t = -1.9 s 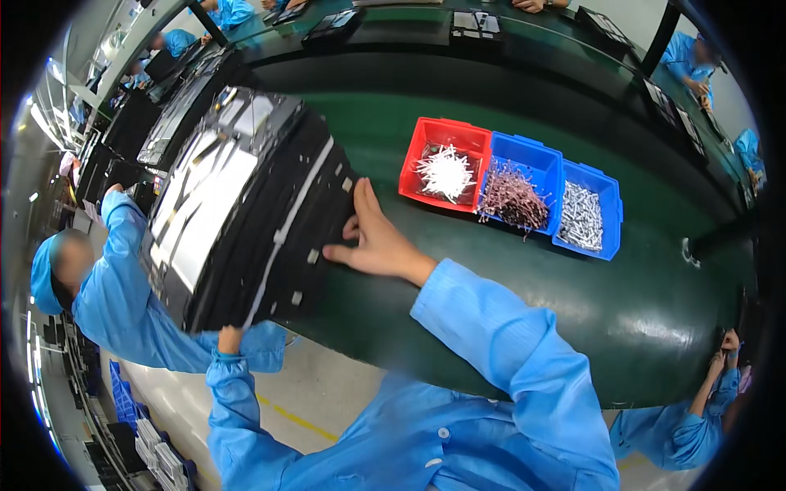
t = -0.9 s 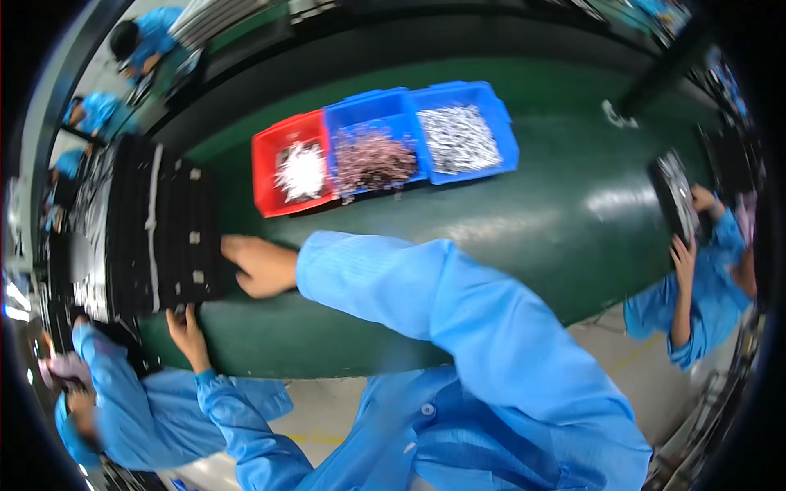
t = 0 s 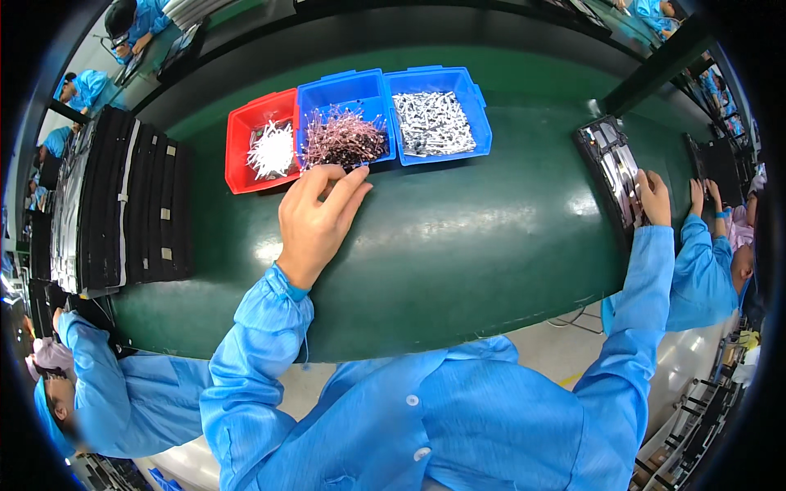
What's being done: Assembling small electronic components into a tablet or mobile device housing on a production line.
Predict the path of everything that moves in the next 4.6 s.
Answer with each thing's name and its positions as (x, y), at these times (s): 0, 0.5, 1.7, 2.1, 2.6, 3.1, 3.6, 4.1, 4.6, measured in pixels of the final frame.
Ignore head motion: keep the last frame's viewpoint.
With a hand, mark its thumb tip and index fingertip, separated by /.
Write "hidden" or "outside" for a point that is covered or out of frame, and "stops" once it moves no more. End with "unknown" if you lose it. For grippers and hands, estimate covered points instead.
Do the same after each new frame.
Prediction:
open tablet housing: (613, 178) (559, 237) (430, 289) stops
tiny component with pink wire: hidden (358, 182) (383, 280) (386, 271) (384, 256) stops
left hand: (362, 189)/(363, 170) (347, 186)/(348, 173) (375, 289)/(378, 271) (359, 288)/(368, 262) (372, 278)/(371, 264) (369, 254)/(366, 253) (369, 252)/(365, 255) (372, 252)/(365, 256) (368, 258)/(361, 255)
right hand: (640, 172)/(645, 170) (589, 232)/(595, 219) (393, 292)/(387, 277) (397, 284)/(395, 276) (399, 261)/(398, 255) (398, 267)/(396, 260) stops

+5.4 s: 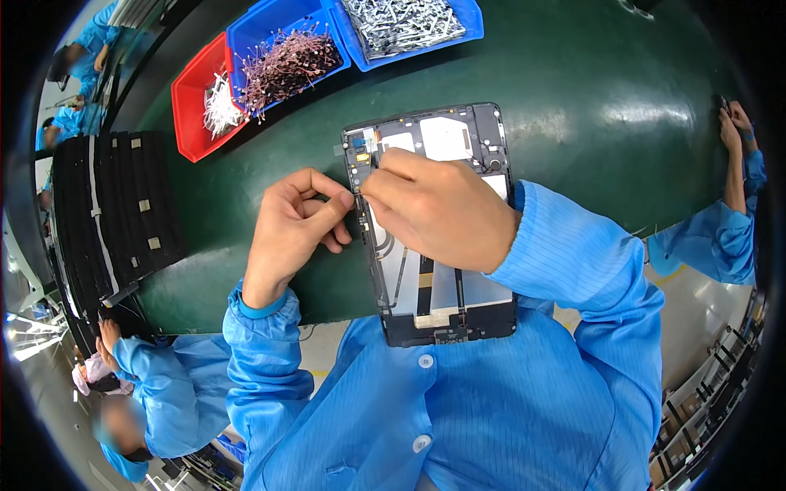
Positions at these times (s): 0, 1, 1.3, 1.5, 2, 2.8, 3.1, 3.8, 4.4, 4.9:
left hand: (349, 196)/(346, 199) (365, 191)/(355, 185) (361, 188)/(353, 187) (351, 173)/(350, 175) (342, 174)/(352, 177) (353, 184)/(357, 186) (348, 185)/(358, 190) (358, 184)/(360, 188) (336, 171)/(341, 178) (345, 171)/(346, 177)
right hand: (385, 206)/(384, 198) (396, 159)/(402, 153) (427, 7)/(421, 3) (423, 15)/(421, 7) (390, 153)/(360, 153) (361, 162)/(354, 156) (362, 150)/(358, 152) (373, 146)/(369, 148) unknown

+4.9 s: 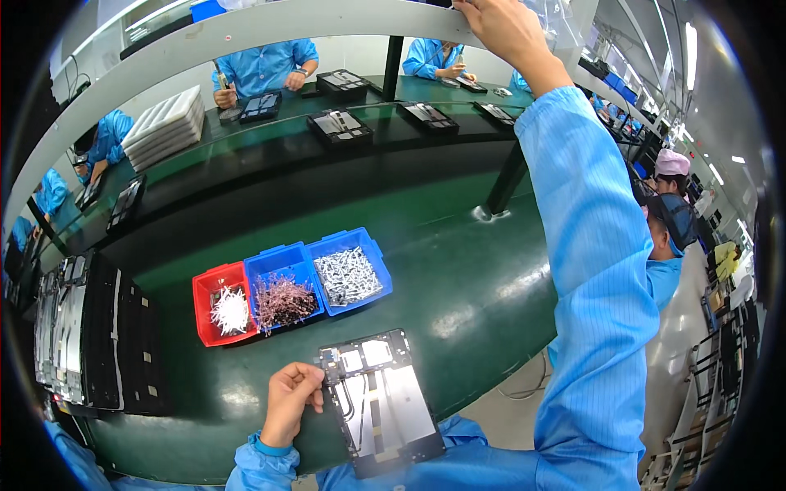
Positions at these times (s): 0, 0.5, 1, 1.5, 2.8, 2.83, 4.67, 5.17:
right hand: (462, 4)/(460, 3) outside (215, 15)/(211, 17) (274, 105)/(281, 104) (340, 344)/(337, 348) (338, 347)/(335, 350) (336, 299)/(333, 289) (336, 297)/(331, 284)

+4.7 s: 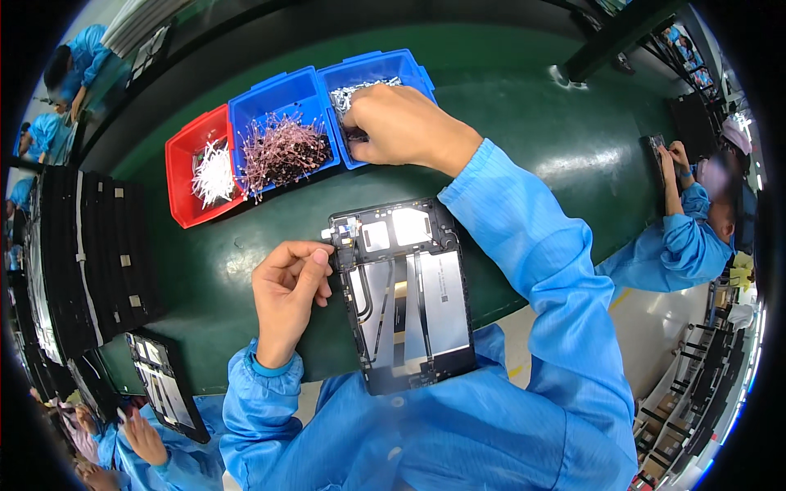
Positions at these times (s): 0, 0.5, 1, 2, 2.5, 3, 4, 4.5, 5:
open tablet housing with white tape strip: (168, 387) (168, 387) (168, 387) (168, 387) (168, 387) (180, 369) (266, 264) (282, 260) (333, 218)
right hand: (364, 143)/(360, 129) (364, 140)/(359, 123) (359, 141)/(360, 127) (400, 88)/(400, 83) outside unknown

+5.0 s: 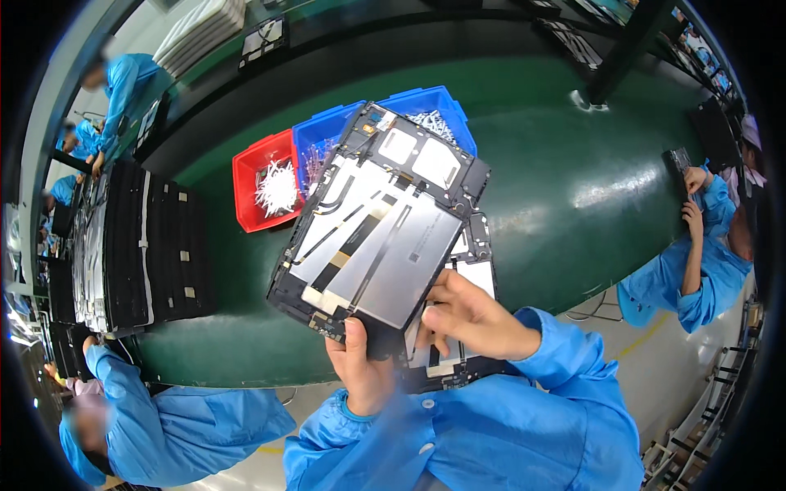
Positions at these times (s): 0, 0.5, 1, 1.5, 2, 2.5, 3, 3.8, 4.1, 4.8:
open tablet housing with white tape strip: (378, 230) (439, 223) (446, 261) (441, 272) (442, 275) (445, 275) (471, 297) (454, 307) stops
left hand: (342, 323)/(340, 293) (341, 332)/(366, 292) (382, 306)/(375, 275) (367, 278)/(355, 247) (371, 280)/(358, 250) (377, 279)/(365, 248) (421, 311)/(405, 281) (344, 219)/(335, 201) (358, 190)/(348, 178) (347, 176)/(341, 170)
right hand: (428, 316)/(410, 278) (483, 286)/(464, 247) (497, 309)/(482, 260) (496, 317)/(482, 268) (497, 315)/(480, 269) (500, 313)/(486, 262) (526, 307)/(523, 270) (538, 263)/(530, 250) (540, 253)/(529, 251) (543, 254)/(530, 251)

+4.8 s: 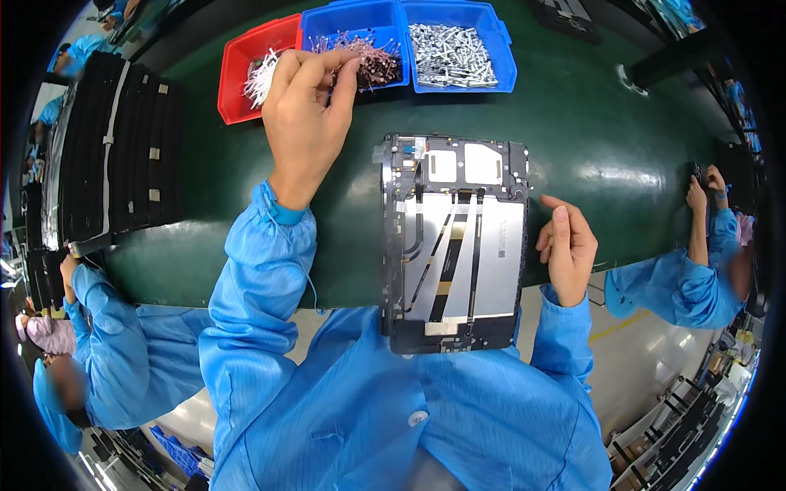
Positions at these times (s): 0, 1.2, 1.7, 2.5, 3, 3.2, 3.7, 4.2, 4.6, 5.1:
open tablet housing with white tape strip: (457, 244) (457, 244) (457, 244) (457, 244) (457, 244) (457, 244) (457, 244) (458, 240) (480, 213) (134, 138)
left hand: (356, 65)/(349, 57) (377, 213)/(387, 199) (379, 199)/(374, 192) (380, 197)/(373, 198) (380, 199)/(375, 196) (385, 199)/(376, 195) (404, 196)/(383, 194) (405, 274)/(383, 224) (396, 298)/(366, 206) (98, 280)/(99, 268)
right hand: (559, 207)/(544, 200) (422, 222)/(423, 212) (420, 208)/(423, 200) (418, 208)/(417, 199) (420, 209)/(421, 200) (429, 206)/(434, 199) (426, 169)/(437, 166) (521, 241)/(520, 217) (568, 220)/(559, 181) (470, 107)/(463, 67)

